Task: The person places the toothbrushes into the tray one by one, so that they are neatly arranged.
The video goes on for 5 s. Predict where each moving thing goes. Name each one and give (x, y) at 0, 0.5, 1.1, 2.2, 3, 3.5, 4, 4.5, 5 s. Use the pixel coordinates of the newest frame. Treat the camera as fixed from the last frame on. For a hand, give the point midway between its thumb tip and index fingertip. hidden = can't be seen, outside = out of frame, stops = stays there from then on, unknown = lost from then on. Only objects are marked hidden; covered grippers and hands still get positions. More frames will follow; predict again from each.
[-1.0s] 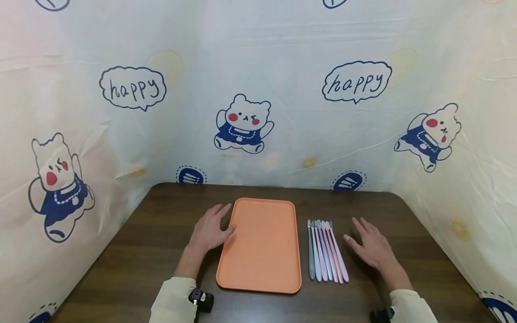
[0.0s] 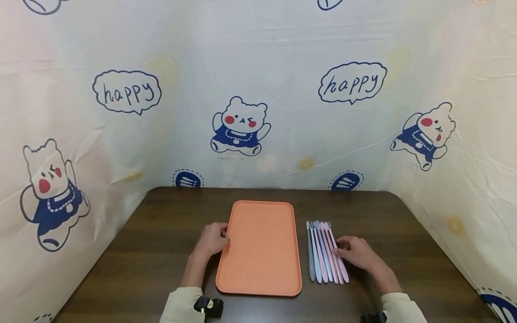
pink toothbrush with gray bristles: (338, 253) (336, 252) (337, 253) (340, 248) (328, 243) (320, 240) (313, 237) (305, 236) (296, 235)
right hand: (328, 248) (329, 252) (330, 254) (332, 248) (320, 243) (311, 240) (305, 238) (296, 237) (288, 235)

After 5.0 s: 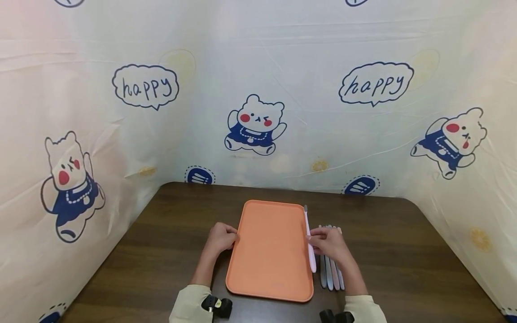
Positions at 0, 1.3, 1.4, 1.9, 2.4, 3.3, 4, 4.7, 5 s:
pink toothbrush with gray bristles: (309, 239) (289, 236) (289, 236) (284, 237) (278, 237) (266, 237) (256, 239) (248, 241) (248, 241)
right hand: (301, 238) (282, 236) (281, 236) (275, 236) (269, 236) (256, 236) (247, 238) (238, 239) (238, 239)

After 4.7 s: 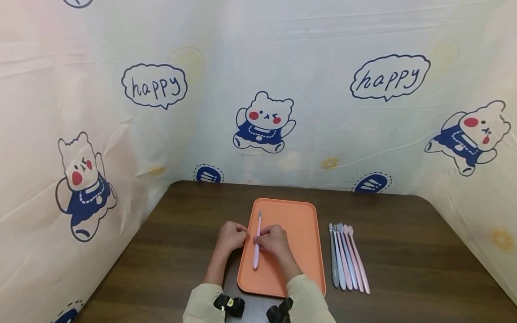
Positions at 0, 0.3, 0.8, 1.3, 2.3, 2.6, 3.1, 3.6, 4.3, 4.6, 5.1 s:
right hand: (248, 238) (248, 238) (248, 239) (252, 235) (273, 236) (282, 237) (292, 238) (300, 235) (318, 234) (322, 234) (333, 234)

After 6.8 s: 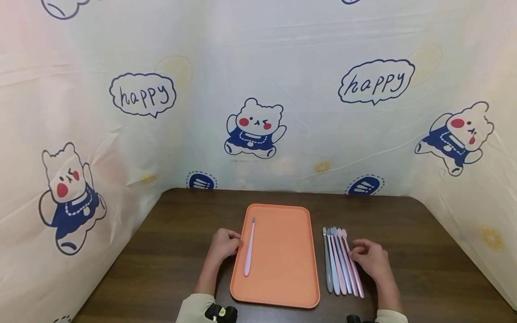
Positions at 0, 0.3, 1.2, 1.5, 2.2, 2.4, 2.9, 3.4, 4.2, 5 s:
pink toothbrush with pale pink head: (353, 263) (355, 263) (356, 264) (357, 266) (358, 264) (357, 262) (355, 258) (352, 257) (346, 254) (341, 251)
right hand: (347, 249) (348, 250) (347, 256) (347, 257) (349, 255) (349, 254) (346, 250) (344, 248) (339, 246) (334, 243)

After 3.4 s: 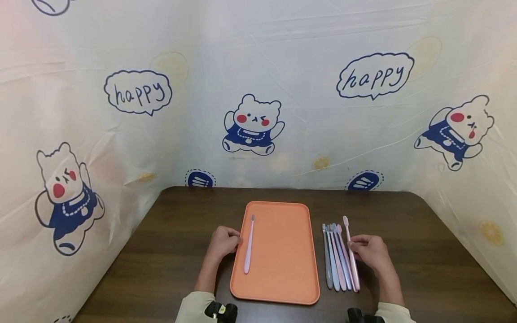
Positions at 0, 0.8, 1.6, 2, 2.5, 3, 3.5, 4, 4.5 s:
pink toothbrush with pale pink head: (351, 253) (345, 251) (340, 248) (336, 247) (332, 247) (331, 247) (327, 248) (320, 247) (313, 246)
right hand: (343, 244) (339, 242) (333, 239) (328, 239) (325, 238) (323, 238) (318, 238) (312, 238) (305, 237)

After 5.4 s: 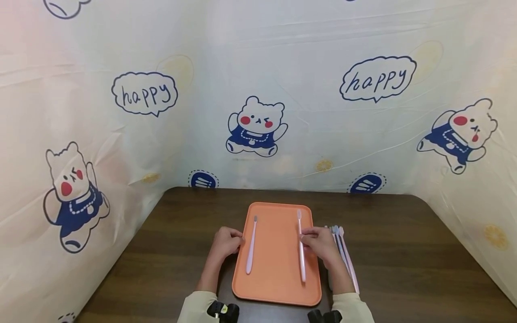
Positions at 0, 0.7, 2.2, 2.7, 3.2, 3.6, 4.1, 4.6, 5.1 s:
pink toothbrush with pale pink head: (301, 246) (293, 246) (276, 244) (268, 243) (265, 244) stops
right hand: (294, 236) (286, 237) (268, 236) (261, 235) (257, 237) (257, 238) (255, 239) (255, 238) (264, 238)

